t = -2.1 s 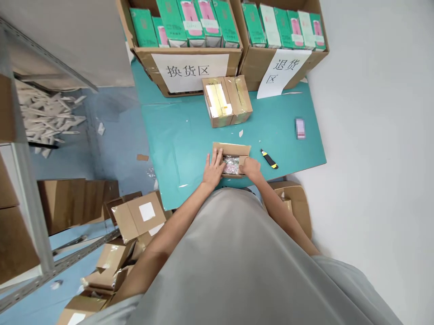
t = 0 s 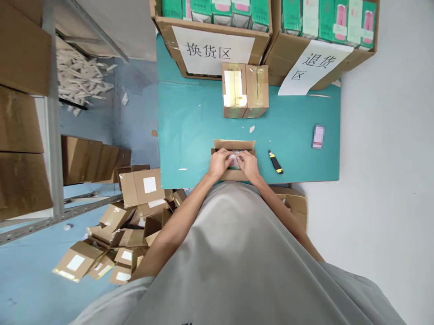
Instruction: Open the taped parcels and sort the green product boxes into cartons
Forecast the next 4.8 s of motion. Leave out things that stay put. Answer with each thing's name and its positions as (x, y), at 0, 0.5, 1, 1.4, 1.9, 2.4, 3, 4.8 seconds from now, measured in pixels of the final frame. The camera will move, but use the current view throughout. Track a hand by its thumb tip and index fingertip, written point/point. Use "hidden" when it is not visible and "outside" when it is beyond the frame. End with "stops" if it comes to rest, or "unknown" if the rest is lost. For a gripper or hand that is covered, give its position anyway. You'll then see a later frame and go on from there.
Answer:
clear bubble wrap: (234, 160) (199, 129) (194, 138) (200, 140) stops
green product box with pink picture: hidden (233, 159) (233, 159) (233, 159) (234, 161) (235, 159) (235, 155) (225, 128)
left hand: (230, 158)/(236, 155) (196, 125)/(195, 123) (189, 142)/(188, 134) (230, 158)/(236, 149) (220, 164)/(225, 156) (221, 165)/(226, 154) (219, 162)/(225, 151) (226, 141)/(215, 135)
right hand: (239, 158)/(234, 157) (198, 126)/(201, 125) (195, 142)/(192, 134) (239, 155)/(235, 151) (246, 162)/(242, 160) (244, 159)/(241, 153) (249, 162)/(243, 148) (228, 151)/(234, 141)

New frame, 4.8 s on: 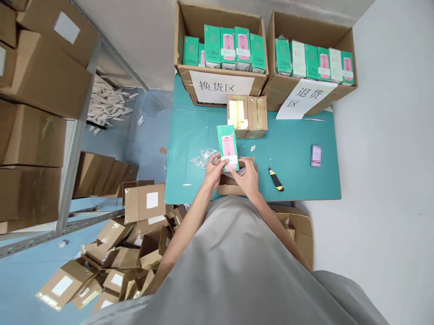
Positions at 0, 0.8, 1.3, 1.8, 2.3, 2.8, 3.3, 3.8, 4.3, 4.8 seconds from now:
left hand: (228, 159)/(219, 154) (229, 160)/(233, 159) (232, 163)/(221, 153) (223, 159)/(224, 158) (229, 162)/(220, 154) (226, 158)/(222, 153) (226, 160)/(224, 156) (233, 162)/(220, 150) (225, 159)/(227, 159) (228, 160)/(218, 153)
right hand: (230, 169)/(236, 160) (240, 163)/(239, 164) (228, 172)/(235, 162) (241, 163)/(240, 165) (237, 166)/(242, 160) (239, 164)/(242, 163) (239, 165)/(238, 167) (231, 173)/(236, 162) (242, 164)/(240, 168) (230, 171)/(236, 160)

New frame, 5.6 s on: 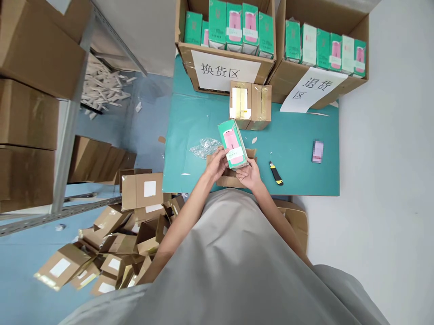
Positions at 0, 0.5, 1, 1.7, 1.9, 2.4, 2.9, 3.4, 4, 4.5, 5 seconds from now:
green product box with pink picture: (233, 144) (232, 151) (236, 146) (238, 155) (238, 156) (236, 159) (238, 159) (234, 156) (232, 158) (237, 154) (250, 144)
left hand: (229, 149)/(227, 150) (224, 137)/(221, 133) (222, 150)/(218, 137) (216, 154)/(217, 150) (215, 156)/(217, 153) (215, 157)/(213, 154) (220, 159)/(220, 156) (220, 149)/(218, 148) (221, 129)/(226, 131) (236, 130)/(234, 131) (254, 122)/(246, 119)
right hand: (243, 157)/(241, 159) (233, 171)/(236, 156) unknown

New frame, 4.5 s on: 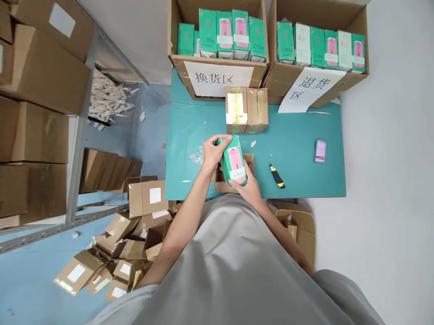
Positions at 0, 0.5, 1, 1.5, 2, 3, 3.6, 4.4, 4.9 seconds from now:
clear bubble wrap: (197, 156) (197, 156) (197, 156) (197, 156) (197, 156) (209, 153) (206, 143) (238, 171) (235, 172)
green product box with pink picture: (233, 161) (245, 151) (235, 119) (172, 5) (178, 13) (189, 29) stops
left hand: (231, 137)/(229, 138) (247, 128)/(241, 125) (233, 127)/(226, 128) (173, 20)/(173, 24) (178, 25)/(178, 29) (211, 149)/(203, 138) (204, 142)/(200, 137) (233, 171)/(239, 170) (202, 163)/(193, 160)
right hand: (228, 180)/(240, 159) (245, 167)/(249, 150) (237, 134)/(239, 122) (176, 29)/(181, 24) (180, 37)/(183, 35) (238, 137)/(236, 132) (241, 163)/(244, 149) (243, 170)/(239, 167) (257, 166)/(254, 166)

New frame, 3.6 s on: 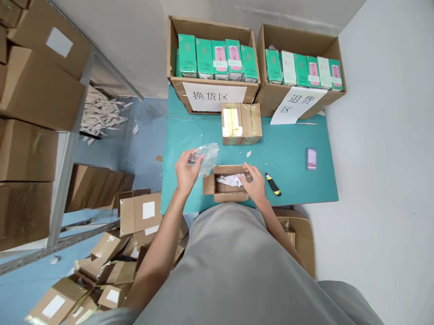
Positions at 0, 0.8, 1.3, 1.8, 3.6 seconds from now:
clear bubble wrap: (205, 157) (237, 182) (233, 183) (233, 185) hidden
left hand: (203, 156)/(199, 151) (231, 182)/(236, 180) (201, 176)/(191, 173) (204, 185)/(214, 186) outside
right hand: (239, 174)/(241, 161) (241, 180)/(237, 178) (254, 177)/(251, 176) (249, 176)/(242, 179) outside

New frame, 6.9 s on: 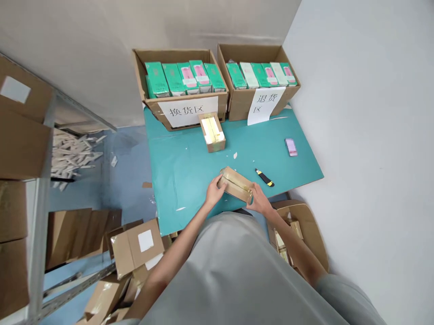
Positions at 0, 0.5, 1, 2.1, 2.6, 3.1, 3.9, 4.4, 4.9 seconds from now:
taped brown cardboard parcel: (237, 185) (217, 189) (219, 186) (219, 186) (220, 193) (221, 192) (217, 189) (216, 185) (216, 189)
left hand: (225, 183)/(223, 174) (207, 202)/(201, 191) (205, 201)/(205, 195) (209, 204)/(209, 202) (203, 201)/(205, 203) (211, 210)/(210, 204) (200, 205)/(203, 205) (200, 195)/(201, 195) (201, 194)/(201, 196)
right hand: (248, 202)/(246, 189) (239, 198)/(232, 184) (235, 195)/(235, 188) (240, 189)/(242, 191) (241, 184)/(242, 189) (238, 196)/(239, 196) (238, 195)/(237, 195) (235, 184)/(237, 187) (235, 184)/(237, 187)

